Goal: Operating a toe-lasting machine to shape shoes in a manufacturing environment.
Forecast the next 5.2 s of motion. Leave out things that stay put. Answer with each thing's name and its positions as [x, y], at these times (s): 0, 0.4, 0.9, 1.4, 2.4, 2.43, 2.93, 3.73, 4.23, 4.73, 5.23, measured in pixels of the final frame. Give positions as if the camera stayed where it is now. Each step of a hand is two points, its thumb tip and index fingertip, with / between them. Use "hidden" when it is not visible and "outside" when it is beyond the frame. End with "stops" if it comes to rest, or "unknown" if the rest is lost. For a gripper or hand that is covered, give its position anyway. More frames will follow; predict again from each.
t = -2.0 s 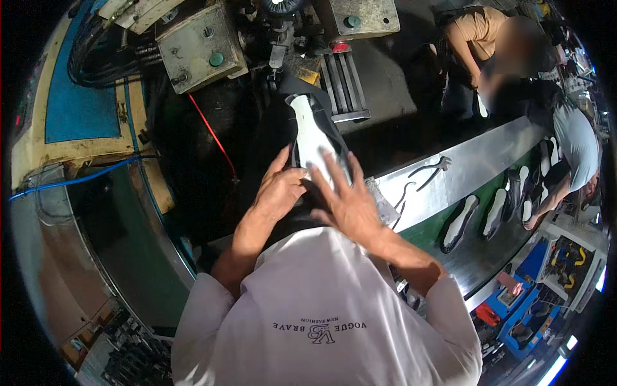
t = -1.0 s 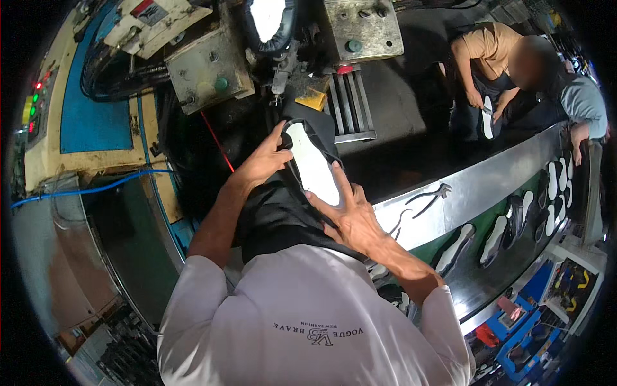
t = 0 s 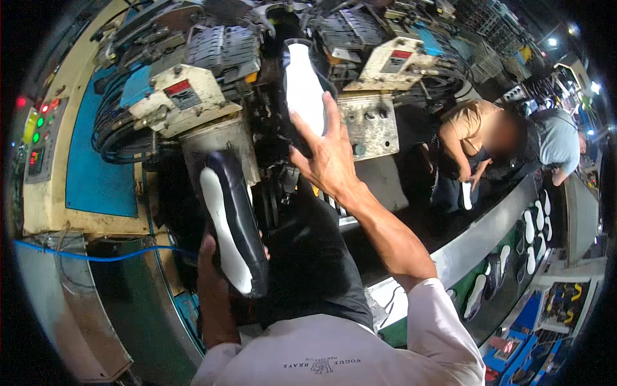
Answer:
black shoe on last with white insole: [233, 224] [241, 277] [262, 266] [280, 240] [130, 280] [130, 280] [121, 262] stops
black shoe on last with white insole: [304, 92] [293, 99] [294, 76] [285, 40] [299, 46] stops
black shoe on last with white insole: hidden hidden hidden hidden hidden hidden [288, 365] outside [217, 291] [328, 288] [327, 285]
left hand: [199, 236]/[240, 218] [218, 278]/[247, 273] [245, 262]/[261, 262] [265, 230]/[280, 235] [142, 300]/[126, 295] [142, 305]/[127, 300] outside outside [214, 305]/[193, 293] [319, 254]/[325, 239] [321, 258]/[321, 236]
right hand: [297, 151]/[294, 113] [287, 155]/[283, 119] [282, 129]/[276, 92] [274, 84]/[270, 51] [367, 241]/[364, 235] [359, 235]/[355, 229] [298, 232]/[293, 229] [284, 252]/[276, 250] [246, 328]/[231, 279] [323, 274]/[342, 242] [325, 266]/[336, 237]

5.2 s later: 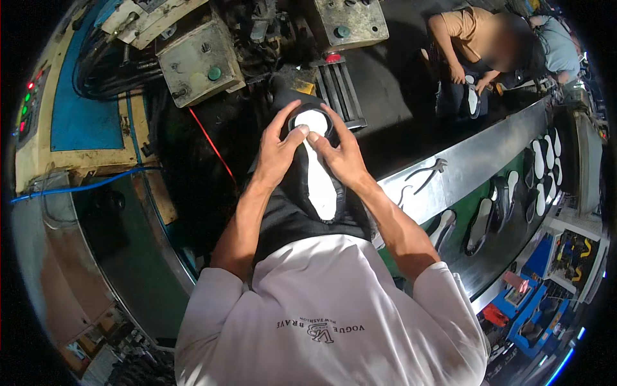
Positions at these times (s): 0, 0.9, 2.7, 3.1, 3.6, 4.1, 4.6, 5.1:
black shoe on last with white insole: outside outside [233, 126] [246, 109] [230, 134] [126, 226] [108, 196] [108, 196]
black shoe on last with white insole: [317, 166] [317, 147] outside outside outside stops
black shoe on last with white insole: hidden hidden hidden hidden hidden hidden [324, 323] [315, 306]
left hand: [304, 128]/[303, 105] [298, 112]/[295, 103] [205, 123]/[229, 109] [222, 94]/[242, 86] [203, 134]/[206, 123] [126, 237]/[117, 243] [277, 347]/[267, 333] [300, 313]/[299, 313]
right hand: [310, 137]/[322, 108] [328, 205]/[311, 175] outside outside outside [327, 114]/[318, 104] [292, 117]/[283, 117] [290, 117]/[280, 117]

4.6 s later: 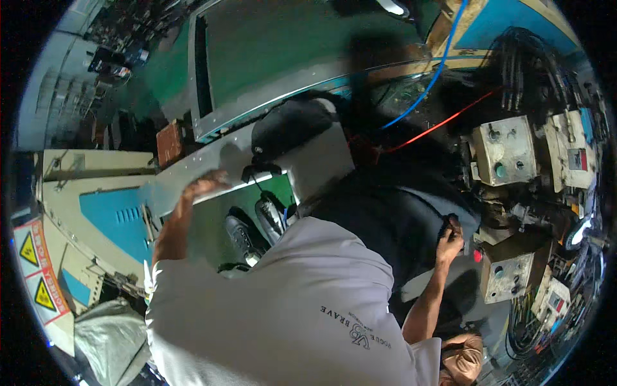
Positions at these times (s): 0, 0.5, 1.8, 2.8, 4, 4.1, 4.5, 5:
black shoe on last with white insole: [579, 234] [579, 234] [579, 234] [579, 234] [579, 234] [579, 234] [547, 240] [518, 191]
black shoe on last with white insole: [245, 236] [256, 221] [432, 271] [426, 269] [438, 257] [437, 256] [494, 299] [562, 241]
left hand: [213, 181]/[228, 166] [244, 200]/[242, 196] [466, 261]/[470, 261] [462, 254]/[465, 252] [459, 250]/[457, 250] [461, 245]/[450, 242] [554, 230]/[550, 224] [518, 146]/[507, 187]
right hand: [450, 227]/[450, 218] [450, 225]/[451, 216] [440, 262]/[453, 274] [453, 263]/[457, 263] [388, 270]/[417, 256] [389, 272]/[418, 258] [457, 294]/[485, 296] [531, 229]/[555, 229]

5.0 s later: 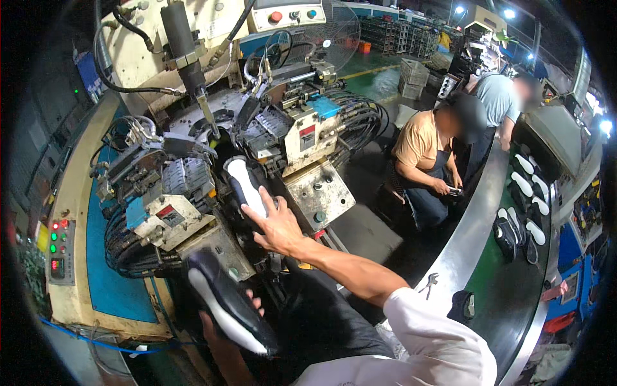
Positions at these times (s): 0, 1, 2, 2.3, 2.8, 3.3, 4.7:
black shoe on last with white insole: [229, 307] [271, 319] [236, 384] outside [145, 352] stops
black shoe on last with white insole: [248, 191] [229, 167] stops
black shoe on last with white insole: hidden hidden hidden hidden outside outside [315, 330]
left hand: [198, 306]/[237, 288] [251, 315]/[269, 309] outside outside outside outside [305, 337]/[303, 323]
right hand: [258, 236]/[243, 206] [229, 176]/[221, 161] [275, 341]/[270, 334] [270, 334]/[265, 330] [295, 316]/[292, 316] [288, 321]/[286, 320] [339, 336]/[334, 319]

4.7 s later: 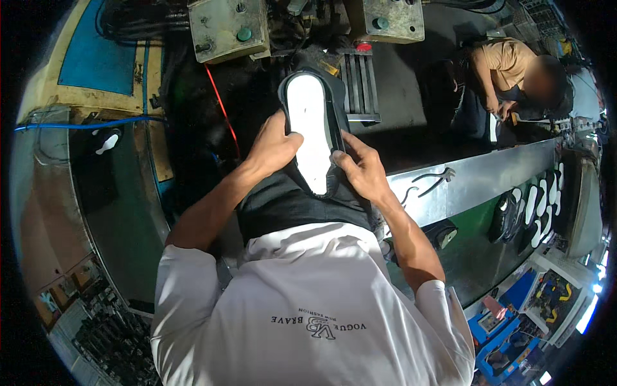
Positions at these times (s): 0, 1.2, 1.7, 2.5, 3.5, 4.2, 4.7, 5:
black shoe on last with white insole: [310, 133] [311, 140] [316, 135] [322, 133] [327, 142] [329, 136] [331, 125] [330, 123]
left hand: [294, 137]/[300, 119] [295, 94]/[300, 76] [305, 95]/[304, 77] [305, 92]/[310, 74] [310, 101]/[311, 83] [323, 142]/[314, 112] [312, 83]/[306, 68] [311, 81]/[311, 83]
right hand: [337, 155]/[340, 133] [318, 135]/[329, 100] [311, 114]/[327, 80] [329, 109]/[328, 74] [326, 105]/[327, 84] [335, 146]/[352, 129] [336, 185]/[323, 149] [336, 184]/[324, 148]

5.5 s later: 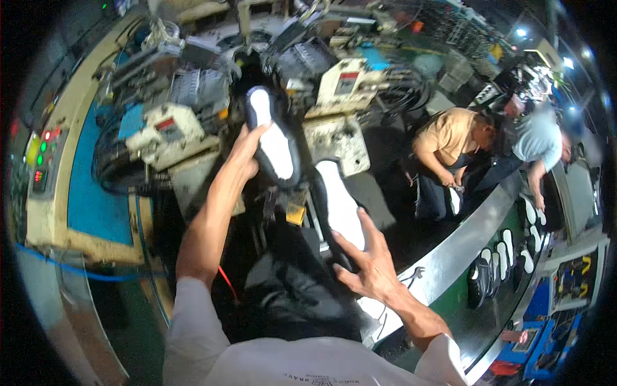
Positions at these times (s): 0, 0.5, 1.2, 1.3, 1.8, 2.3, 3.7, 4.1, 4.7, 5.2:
black shoe on last with white insole: [272, 137] [213, 259] [244, 300] [245, 288] [254, 266] [234, 277] [120, 314] stops
black shoe on last with white insole: [340, 212] [263, 127] [259, 112] [255, 99] [250, 74] [259, 90] [259, 90] [259, 90] [259, 90] hidden
black shoe on last with white insole: hidden hidden hidden hidden hidden hidden outside outside outside [288, 269]
left hand: [266, 123]/[265, 120] [186, 251]/[224, 249] [216, 287]/[246, 285] [221, 273]/[248, 274] [233, 249]/[254, 250] [216, 295]/[234, 277] outside outside outside [274, 289]/[272, 268]
right hand: [340, 269]/[335, 235] [261, 183]/[253, 148] [255, 164]/[243, 127] [249, 144]/[238, 107] [242, 117]/[232, 83] [271, 210]/[264, 188] [286, 243]/[281, 238] [287, 256]/[280, 253] outside/[187, 374] [304, 277]/[309, 253]

